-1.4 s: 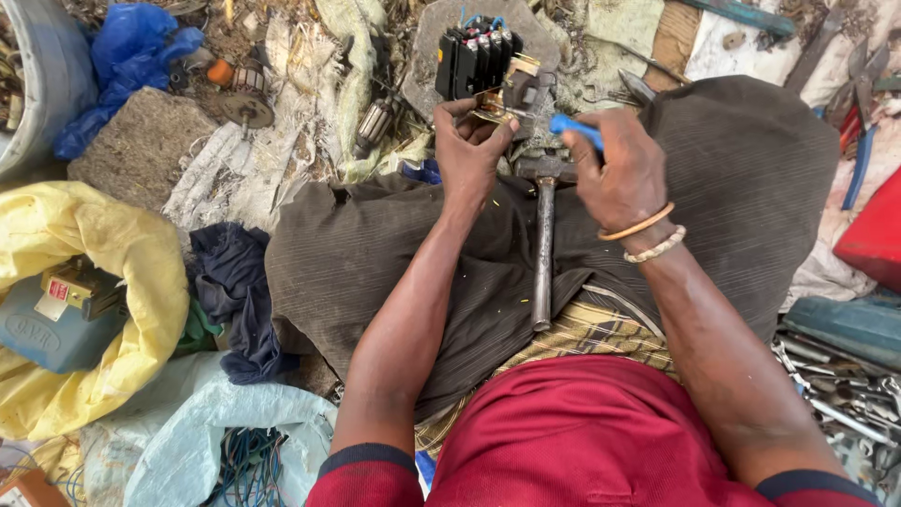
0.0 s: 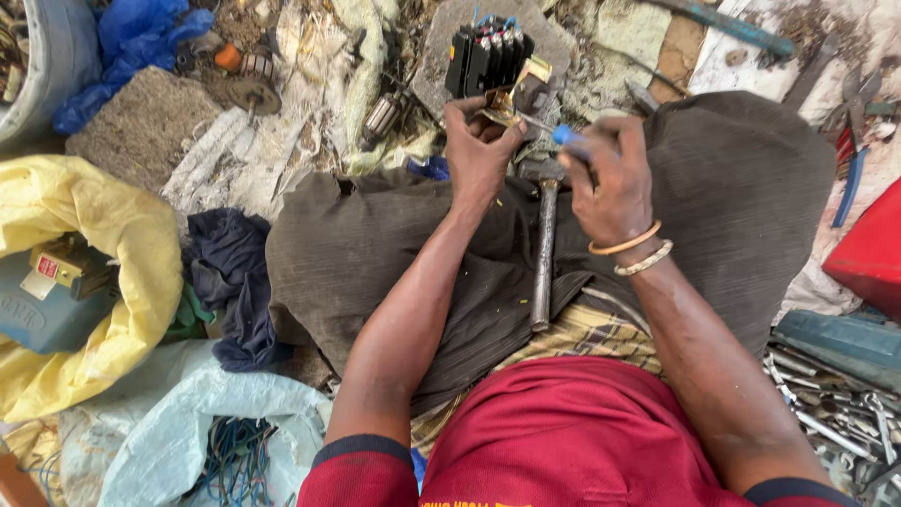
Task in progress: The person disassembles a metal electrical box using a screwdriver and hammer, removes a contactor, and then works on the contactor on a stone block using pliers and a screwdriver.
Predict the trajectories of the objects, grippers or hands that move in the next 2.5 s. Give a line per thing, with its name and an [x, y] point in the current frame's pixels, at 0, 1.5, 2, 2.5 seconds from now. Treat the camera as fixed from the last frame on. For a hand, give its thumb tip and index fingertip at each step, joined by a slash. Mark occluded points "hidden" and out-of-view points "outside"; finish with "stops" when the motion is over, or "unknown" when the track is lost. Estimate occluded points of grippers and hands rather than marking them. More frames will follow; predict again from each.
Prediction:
blue-handled screwdriver: [562, 135] [625, 167] [538, 138] [553, 161]
black electrical contactor: [487, 61] [496, 67] [490, 74] [503, 80]
brass-colored metal bracket: [517, 96] [508, 122] [499, 141] [515, 165]
left hand: [519, 125]/[483, 102] [475, 122]/[459, 89] [485, 87]/[430, 48] [516, 88]/[485, 48]
right hand: [555, 160]/[582, 134] [601, 142]/[605, 147] [490, 161]/[526, 131] [511, 180]/[543, 156]

